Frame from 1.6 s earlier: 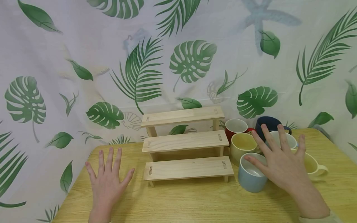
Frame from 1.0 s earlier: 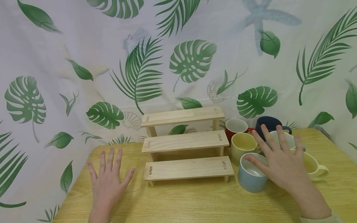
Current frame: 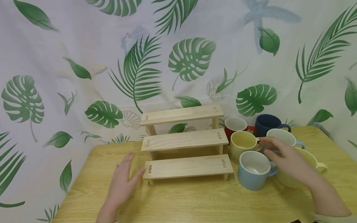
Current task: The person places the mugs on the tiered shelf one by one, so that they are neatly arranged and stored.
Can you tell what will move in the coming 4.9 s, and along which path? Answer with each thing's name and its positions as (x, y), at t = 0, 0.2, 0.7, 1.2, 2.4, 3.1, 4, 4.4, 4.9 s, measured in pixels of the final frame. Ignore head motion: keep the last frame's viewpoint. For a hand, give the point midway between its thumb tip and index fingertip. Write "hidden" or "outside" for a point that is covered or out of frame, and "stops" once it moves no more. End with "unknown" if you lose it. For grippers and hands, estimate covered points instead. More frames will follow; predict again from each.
left hand: (148, 156) (151, 157) (158, 159) (160, 160) (161, 164) stops
right hand: (260, 142) (261, 147) (261, 157) (262, 159) (258, 164) (258, 163) stops

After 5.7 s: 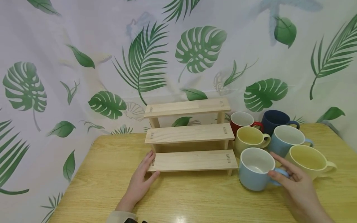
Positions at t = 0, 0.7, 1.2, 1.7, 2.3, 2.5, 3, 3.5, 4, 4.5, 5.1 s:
light blue mug: (257, 169) (247, 152) (225, 134) (203, 119) (176, 102) (170, 99) (163, 97) stops
right hand: (268, 158) (261, 142) (239, 125) (219, 107) (192, 90) (185, 87) (177, 85) (176, 86) (177, 86) (183, 91) (196, 105)

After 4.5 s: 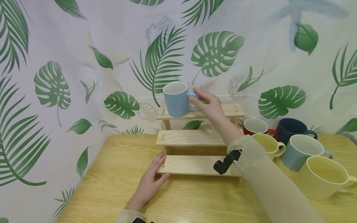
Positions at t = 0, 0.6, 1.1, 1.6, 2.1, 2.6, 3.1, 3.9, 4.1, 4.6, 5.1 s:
right hand: (196, 95) (209, 109) (224, 126) (233, 136) (241, 143) (255, 151) (272, 157) (305, 162) (314, 159) (331, 159) (333, 163)

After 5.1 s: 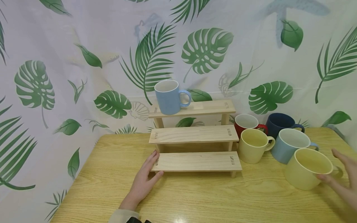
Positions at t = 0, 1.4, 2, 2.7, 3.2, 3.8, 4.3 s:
pale yellow mug: (308, 168) (310, 170) (312, 170) (312, 170) (303, 169) (281, 152) (261, 137)
right hand: (319, 155) (320, 158) (320, 159) (321, 161) (313, 159) (293, 142) (273, 127)

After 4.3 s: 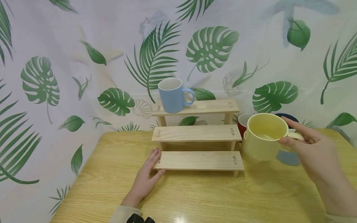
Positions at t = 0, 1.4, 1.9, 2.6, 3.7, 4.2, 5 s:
pale yellow mug: (265, 137) (216, 96) (210, 93) stops
right hand: (278, 127) (229, 86) (222, 83) (221, 82) (230, 94) (248, 117) (262, 132)

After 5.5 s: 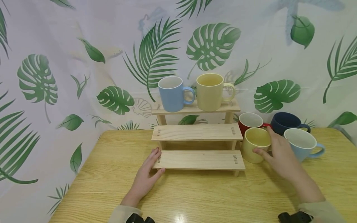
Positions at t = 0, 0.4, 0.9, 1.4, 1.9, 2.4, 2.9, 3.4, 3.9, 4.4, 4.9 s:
pale yellow mug: (256, 146) (257, 147) (260, 147) (262, 148) (262, 147) (263, 149) (267, 143) (267, 140) (260, 139) (253, 135) (229, 127)
right hand: (260, 135) (262, 136) (265, 138) (268, 138) (270, 138) (270, 138) (276, 134) (277, 132) (271, 131) (263, 125) (241, 117)

